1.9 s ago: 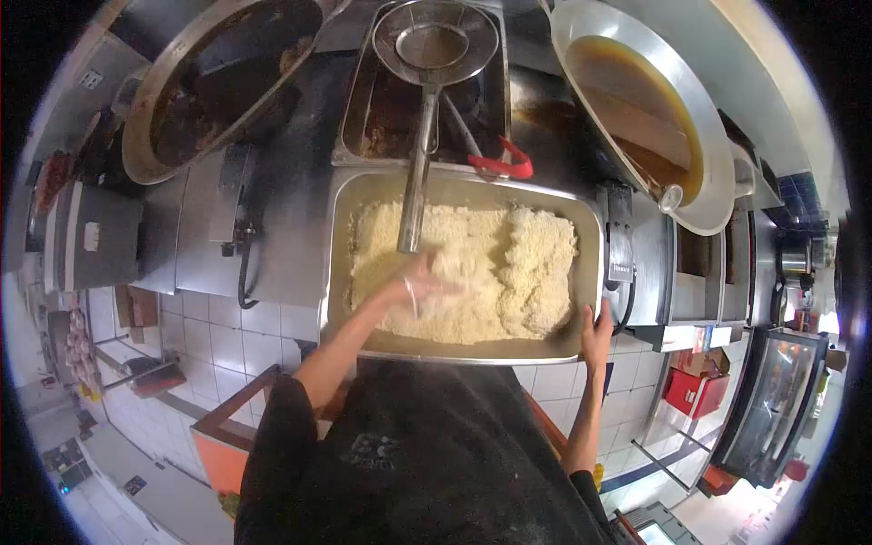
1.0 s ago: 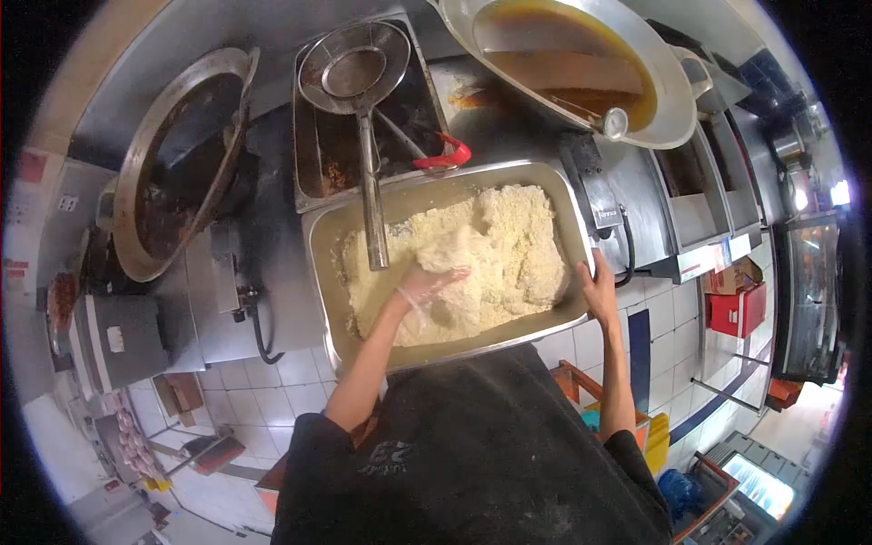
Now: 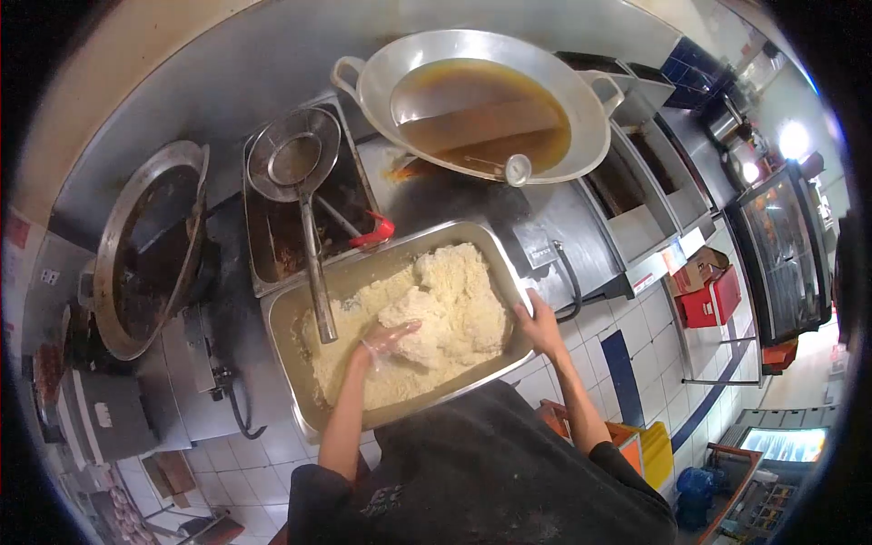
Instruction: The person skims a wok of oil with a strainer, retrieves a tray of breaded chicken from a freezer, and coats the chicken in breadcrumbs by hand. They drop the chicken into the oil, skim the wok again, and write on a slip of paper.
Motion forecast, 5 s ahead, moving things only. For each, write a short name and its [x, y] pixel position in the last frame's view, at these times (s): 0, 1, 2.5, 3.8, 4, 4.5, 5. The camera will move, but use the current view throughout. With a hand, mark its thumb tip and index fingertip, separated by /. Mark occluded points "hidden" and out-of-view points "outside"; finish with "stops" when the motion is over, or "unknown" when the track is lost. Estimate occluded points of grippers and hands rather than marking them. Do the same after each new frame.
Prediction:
left hand: [424, 322]/[414, 320] [433, 330]/[394, 321] [407, 307]/[400, 302] [352, 344]/[339, 349] [375, 347]/[350, 344] [356, 335]/[333, 340] [403, 366]/[402, 372]
right hand: [518, 303]/[525, 286] [566, 301]/[562, 304] [556, 302]/[548, 311] [529, 296]/[530, 314] [531, 291]/[534, 309] [531, 293]/[530, 308] [537, 298]/[530, 310]

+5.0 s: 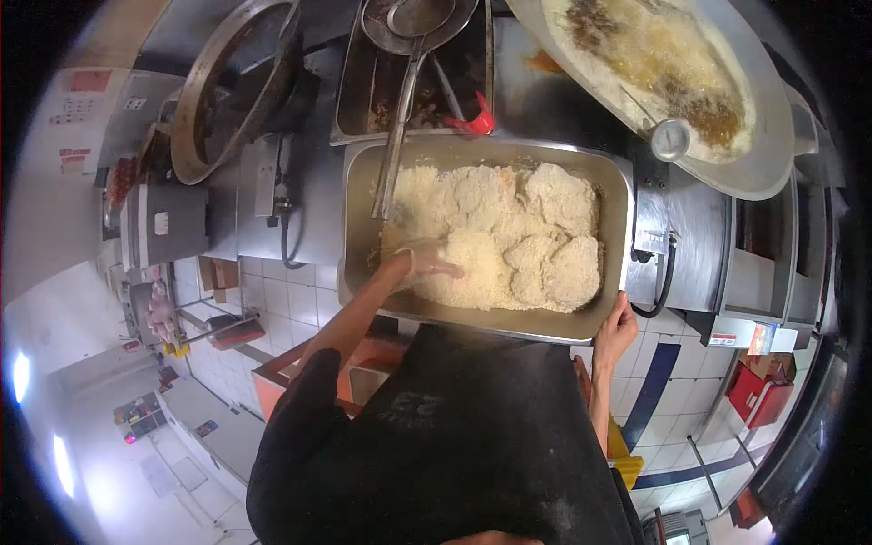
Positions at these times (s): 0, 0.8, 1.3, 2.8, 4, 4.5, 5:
breaded chicken piece: [560, 199] [560, 199] [560, 199] [525, 217] [512, 250] [534, 232] [511, 252]
left hand: [460, 271]/[459, 273] [436, 236]/[426, 230] [467, 224]/[474, 210] [517, 232]/[525, 192] [518, 263]/[507, 213] [545, 240]/[529, 195] [511, 276]/[507, 239]
right hand: [622, 292]/[609, 296] [626, 294]/[611, 304] [629, 296]/[616, 304] [617, 299]/[603, 312] [617, 300]/[601, 312] [617, 300]/[601, 308] [615, 298]/[602, 316]

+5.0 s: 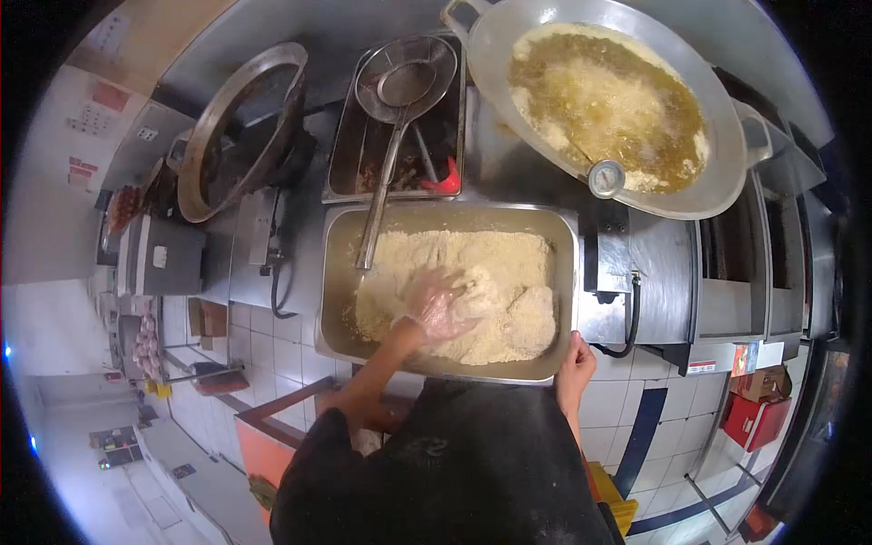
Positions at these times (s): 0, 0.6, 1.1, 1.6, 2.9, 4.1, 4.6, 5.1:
large long-handled mesh strainer: [402, 114] [402, 114] [402, 114] [402, 114] [693, 7] [624, 109] [632, 91] [657, 97]
small fine-mesh skimmer: [405, 82] [405, 82] [405, 82] [405, 82] outside [537, 39] [537, 5] [622, 34]
breaded chicken piece: [470, 290] [449, 255] [437, 254] hidden [434, 256] stops
left hand: [476, 317]/[472, 284] [464, 255]/[437, 246] [440, 243]/[434, 243] [350, 262]/[349, 254] [343, 114]/[346, 91] [517, 80]/[510, 74] [508, 52]/[504, 33] [578, 82]/[582, 45]
right hand: [576, 332]/[565, 351] [575, 331]/[558, 342] [578, 329]/[584, 326] [367, 223]/[383, 214] [658, 312]/[665, 302] [706, 285]/[696, 295] [693, 274]/[683, 283] [686, 308]/[677, 321]

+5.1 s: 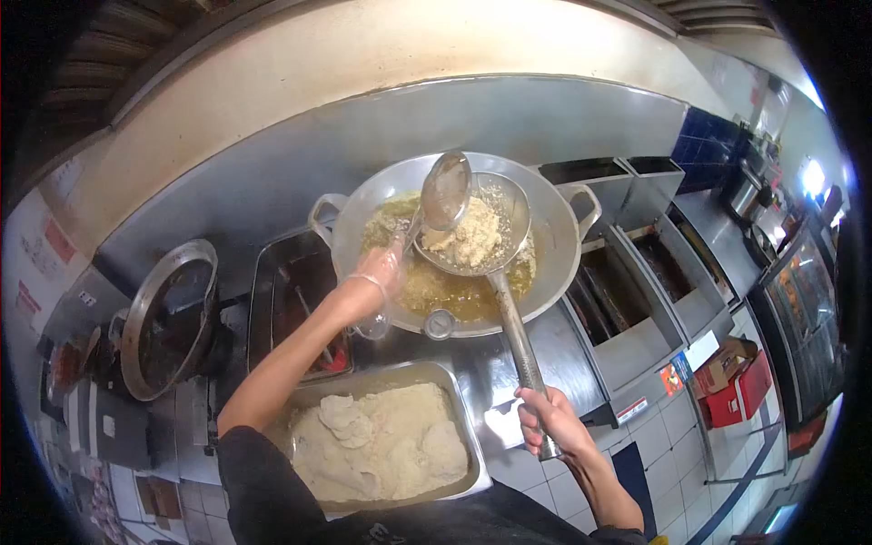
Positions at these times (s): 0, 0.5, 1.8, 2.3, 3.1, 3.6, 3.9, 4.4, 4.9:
large long-handled mesh strainer: [480, 234] [485, 234] [490, 230] [491, 227] [484, 225] [486, 227] [484, 226] [492, 230] [498, 228]
small fine-mesh skimmer: [446, 192] [456, 203] [487, 230] [462, 206] [426, 180] [437, 188] [421, 193] [457, 202] [414, 185]
left hand: [398, 264]/[398, 231] [394, 273]/[407, 233] [409, 313]/[429, 265] [394, 288]/[405, 243] [376, 274]/[379, 230] [383, 289]/[388, 238] [373, 287]/[377, 242] [397, 306]/[407, 256] [361, 288]/[363, 241]
right hand: [524, 388]/[524, 400] [516, 391]/[523, 404] [514, 391]/[519, 407] [517, 392]/[524, 411] [517, 417]/[508, 418] [520, 414]/[510, 416] [519, 413]/[510, 417] [518, 411]/[506, 410] [522, 400]/[514, 405]

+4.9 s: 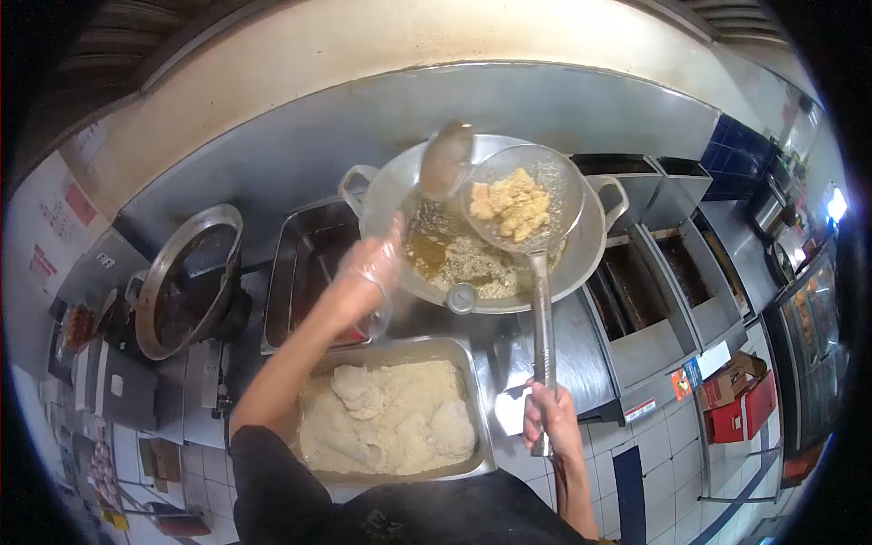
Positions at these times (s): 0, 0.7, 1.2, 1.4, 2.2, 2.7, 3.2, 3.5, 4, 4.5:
large long-handled mesh strainer: [526, 211] [550, 214] [515, 215] [511, 212] [522, 151] [463, 122] [325, 218] [336, 246] [335, 265] [333, 253]
small fine-mesh skimmer: [446, 162] [474, 206] [464, 186] [458, 176] [320, 191] [314, 289] [314, 289] [289, 282] [324, 248] [334, 231]
steel tray of breadcrumbs: [388, 410] [388, 410] [388, 410] [388, 410] [388, 410] [380, 414] [361, 404] [382, 406] stops
left hand: [388, 256]/[394, 211] [437, 230]/[432, 240] [439, 228]/[434, 225] [431, 221]/[427, 215] [314, 304]/[315, 269] [310, 372]/[300, 349] [280, 335]/[278, 343] [288, 353]/[285, 345] [304, 329]/[296, 313] [259, 308]/[259, 299]
right hand: [537, 381]/[529, 385] [585, 349]/[591, 359] [564, 330]/[558, 338] [549, 329]/[544, 337] [560, 347]/[573, 339] [470, 395]/[465, 386] [325, 383]/[334, 382] [331, 382]/[342, 385] [333, 399]/[348, 386] [336, 335]/[334, 346]

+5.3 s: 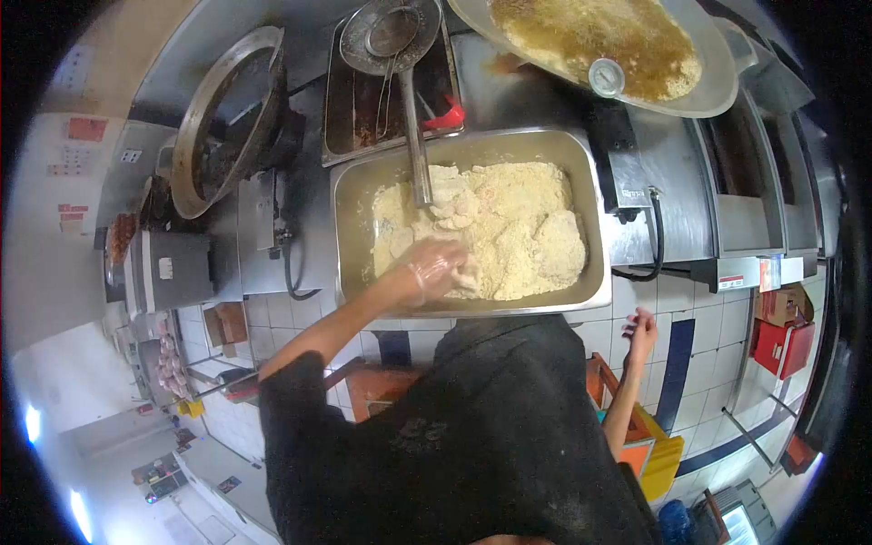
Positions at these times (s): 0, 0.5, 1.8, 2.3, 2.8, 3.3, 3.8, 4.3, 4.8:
breaded chicken piece: [450, 270] [401, 272] [417, 236] [450, 162] [484, 185] [508, 223] [501, 225] [495, 229] hidden
left hand: [457, 282]/[464, 264] [419, 282]/[414, 252] [412, 249]/[429, 239] [458, 167]/[443, 164] [509, 198]/[486, 184] [517, 237]/[516, 209] [512, 237]/[500, 205] [498, 252]/[494, 216] [510, 221]/[496, 193]
right hand: [642, 308]/[636, 306] [583, 364]/[579, 361] [567, 352]/[563, 352] [612, 335]/[608, 333] [628, 312]/[623, 312] [625, 325]/[618, 324] [614, 325]/[606, 323] [620, 313]/[613, 315] [614, 312]/[606, 312]

